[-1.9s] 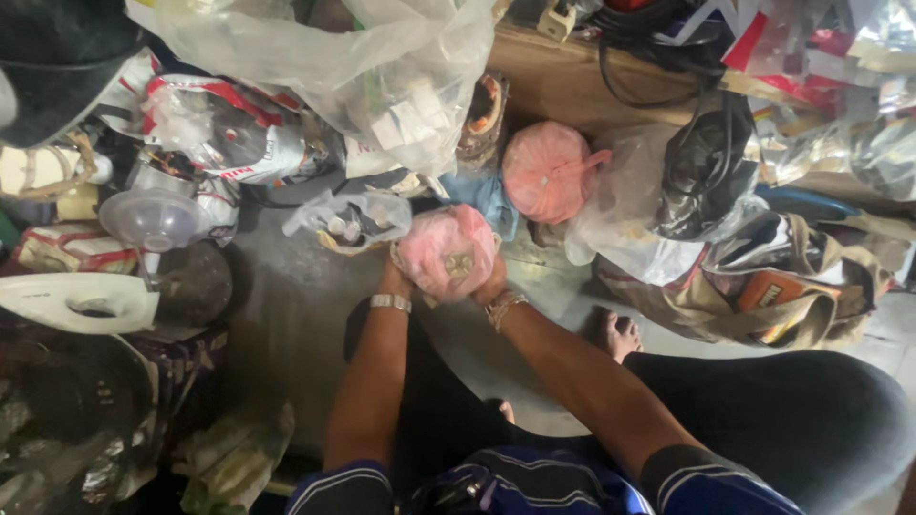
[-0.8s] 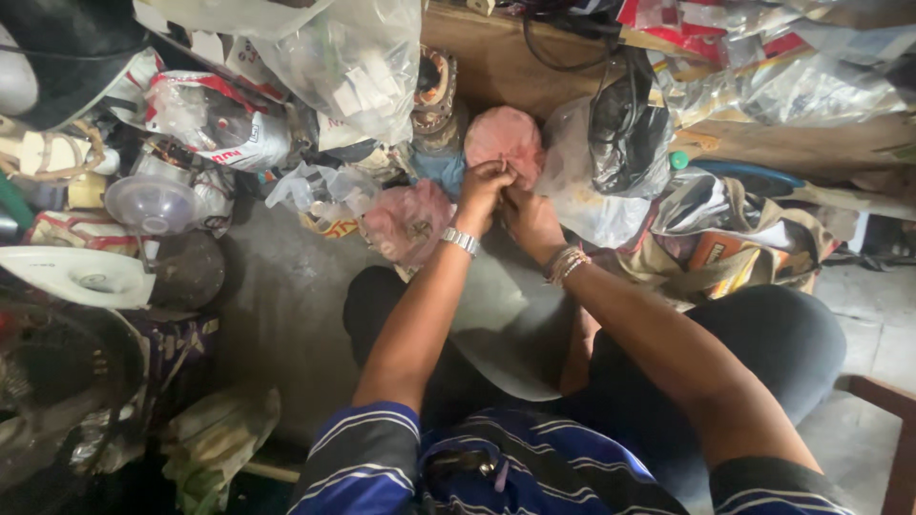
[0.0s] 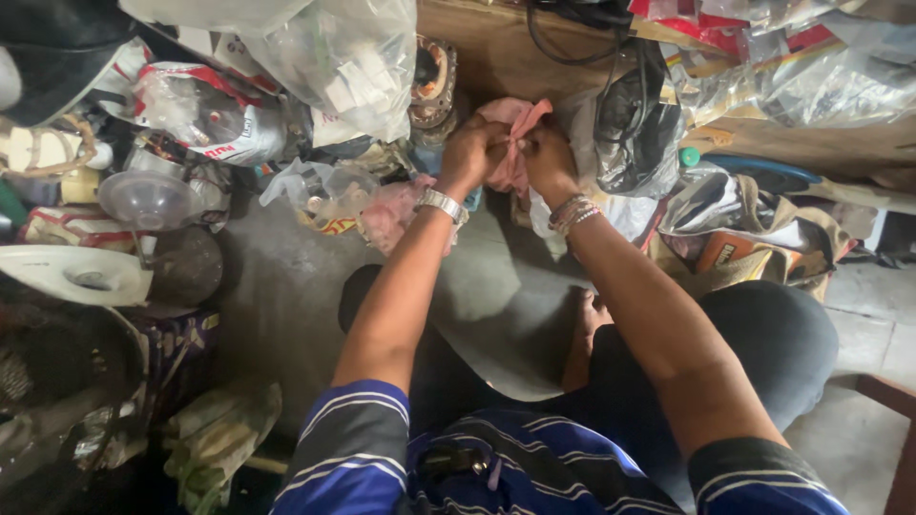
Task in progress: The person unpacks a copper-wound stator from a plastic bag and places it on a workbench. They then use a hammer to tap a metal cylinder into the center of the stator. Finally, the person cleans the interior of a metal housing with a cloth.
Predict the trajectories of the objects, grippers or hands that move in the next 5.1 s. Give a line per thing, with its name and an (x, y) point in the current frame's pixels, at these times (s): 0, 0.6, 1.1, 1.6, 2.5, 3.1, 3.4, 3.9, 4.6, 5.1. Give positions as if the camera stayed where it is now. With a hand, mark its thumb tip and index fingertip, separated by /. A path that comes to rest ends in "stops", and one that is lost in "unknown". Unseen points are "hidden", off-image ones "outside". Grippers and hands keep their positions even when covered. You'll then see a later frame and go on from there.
left hand: (505, 144)/(506, 131) (511, 139)/(513, 128) (512, 135)/(513, 123) (508, 141)/(517, 124) (503, 153)/(500, 142) (495, 150)/(493, 144) (504, 161)/(502, 151) (499, 136)/(502, 121) (499, 157)/(506, 144) (511, 169)/(509, 156)
right hand: (517, 141)/(519, 136) (539, 131)/(559, 112) (517, 142)/(526, 131) (511, 147)/(514, 142) (514, 156)/(513, 149) (512, 161)/(514, 153) (515, 155)/(514, 152) (512, 162)/(515, 157) (512, 153)/(510, 151) (515, 169)/(517, 157)

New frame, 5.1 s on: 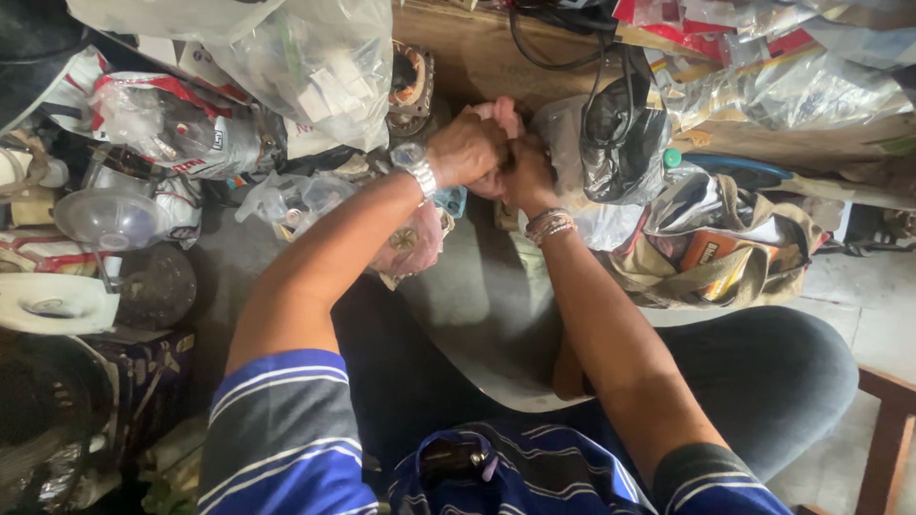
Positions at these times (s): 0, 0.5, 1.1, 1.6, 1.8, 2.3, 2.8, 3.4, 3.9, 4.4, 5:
left hand: (499, 161)/(496, 148) (492, 154)/(487, 143) (494, 161)/(491, 158) (480, 156)/(480, 153) (482, 152)/(481, 147) (480, 166)/(479, 162) (486, 169)/(486, 164) (486, 157)/(484, 148) (486, 168)/(483, 152) (486, 154)/(485, 139) (480, 154)/(479, 149)
right hand: (502, 160)/(504, 148) (498, 162)/(501, 157) (503, 170)/(505, 162) (492, 166)/(496, 160) (493, 162)/(489, 162) (496, 169)/(493, 164) (498, 168)/(494, 166) (493, 161)/(489, 164) (497, 169)/(496, 164) (497, 162)/(496, 156) (500, 162)/(498, 157)

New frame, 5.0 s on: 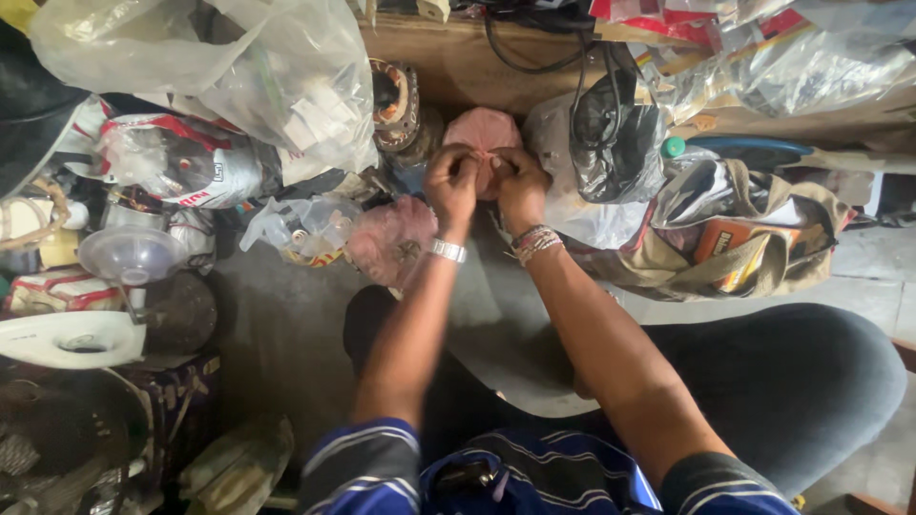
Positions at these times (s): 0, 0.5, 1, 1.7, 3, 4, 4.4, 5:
salmon pink plastic bag with handles: (482, 143) (491, 145) (488, 148) (485, 150) (480, 149) (506, 192) stops
crumpled newspaper wrapping: hidden hidden hidden hidden hidden (484, 219) (502, 240) (498, 189)
left hand: (474, 154)/(473, 150) (479, 152)/(475, 149) (478, 153)/(475, 144) (461, 131)/(461, 126) (481, 126)/(452, 59) (436, 247)/(457, 217) (451, 232)/(500, 210) (426, 188)/(471, 154)
right hand: (497, 159)/(495, 154) (495, 158)/(493, 153) (494, 158)/(496, 150) (498, 165)/(498, 143) (463, 174)/(495, 134) (483, 263)/(501, 204) (508, 316)/(504, 257) (521, 312)/(527, 254)

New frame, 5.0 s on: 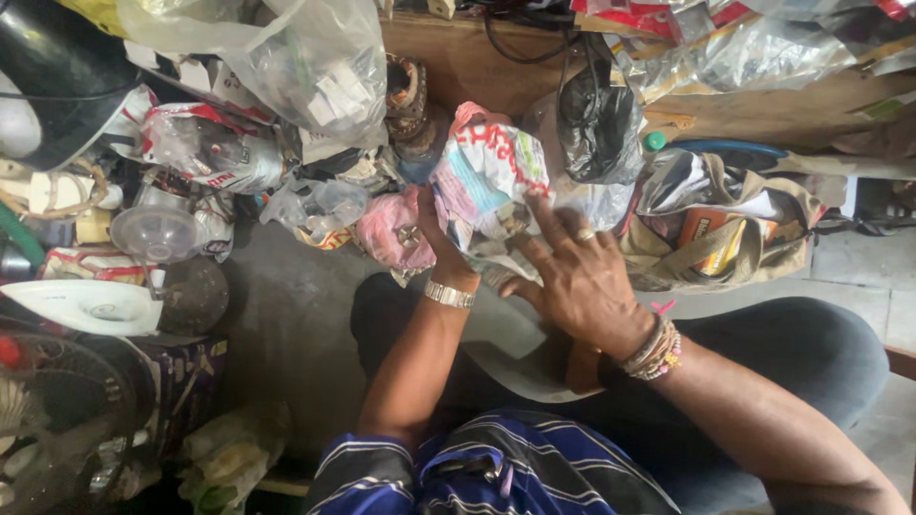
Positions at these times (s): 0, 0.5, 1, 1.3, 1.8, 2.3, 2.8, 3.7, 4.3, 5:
crumpled newspaper wrapping: (488, 183) (515, 226) (517, 239) (527, 225) (518, 229) (528, 203) (551, 223) (538, 196) (549, 284) (554, 252)
copper-wound stator: hidden hidden hidden hidden hidden (523, 210) (529, 211) (540, 213) (545, 239) (537, 207)
left hand: (424, 185)/(465, 156) (455, 195)/(497, 180) (470, 204)/(504, 193) (478, 207)/(508, 190) (456, 191)/(515, 184) (434, 170)/(481, 155) (484, 187)/(523, 175) (465, 175)/(502, 156) (486, 185)/(525, 190) (482, 169)/(515, 174)
right hand: (506, 290)/(512, 236) (588, 169)/(593, 161) (568, 204)/(562, 185) (589, 181)/(580, 156) (573, 232)/(558, 227) (599, 224)/(596, 215) (553, 177)/(580, 164) (560, 224)/(556, 200) (579, 161)/(579, 160) (568, 181)/(586, 147)

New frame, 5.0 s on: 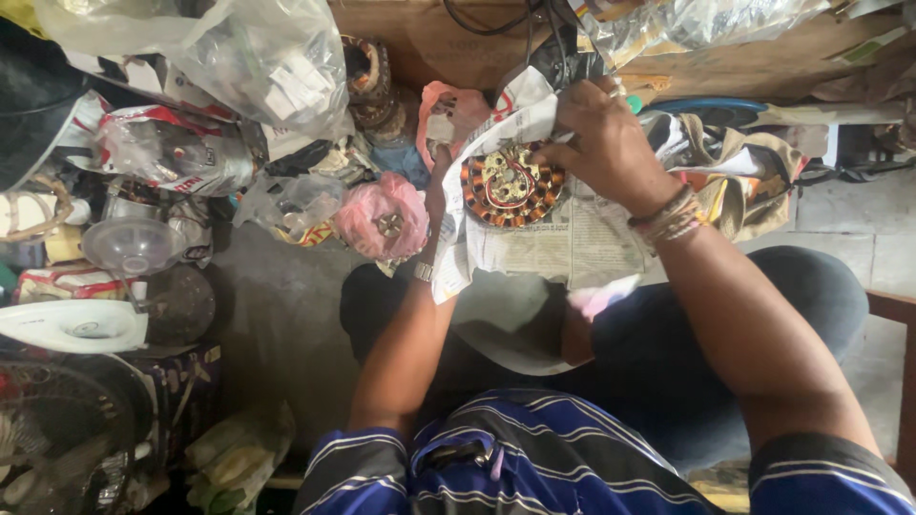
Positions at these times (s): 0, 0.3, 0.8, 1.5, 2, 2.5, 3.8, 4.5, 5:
crumpled newspaper wrapping: (532, 229) (531, 241) (530, 223) (534, 199) (544, 225) (671, 350) outside outside outside
copper-wound stator: (512, 183) (522, 201) (520, 192) (506, 175) (509, 218) hidden outside outside outside
left hand: (453, 150)/(487, 151) (468, 161)/(494, 166) (476, 176)/(500, 169) (456, 157)/(475, 125) (464, 177)/(481, 142) (658, 235)/(656, 238) outside outside outside
right hand: (539, 155)/(554, 118) (578, 129)/(559, 119) (553, 189)/(551, 137) (591, 193)/(583, 147) (664, 188)/(678, 170) (654, 251)/(663, 249) outside outside unknown

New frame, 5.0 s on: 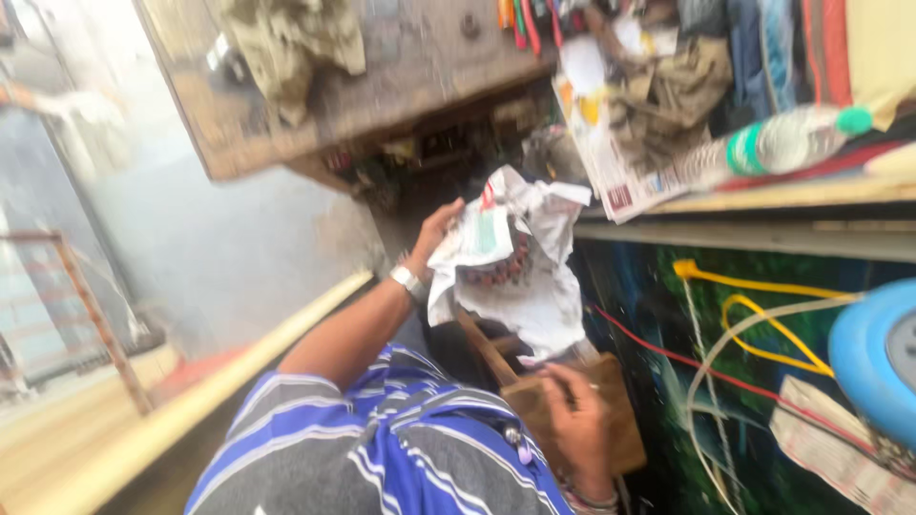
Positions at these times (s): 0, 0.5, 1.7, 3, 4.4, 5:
crumpled newspaper wrapping: (511, 262) (470, 221) (420, 48) outside stops
copper-wound stator: (501, 257) (468, 263) (413, 85) (452, 82) (460, 48) (455, 38)
left hand: (458, 199)/(485, 209) (434, 189)/(452, 200) (387, 19)/(381, 22) (419, 35)/outside outside (426, 46)/(425, 19)
right hand: (549, 378)/(552, 365) (489, 256)/(496, 246) (421, 84)/(429, 91) (457, 92)/(464, 79) (462, 63)/(475, 54) (464, 61)/(474, 53)

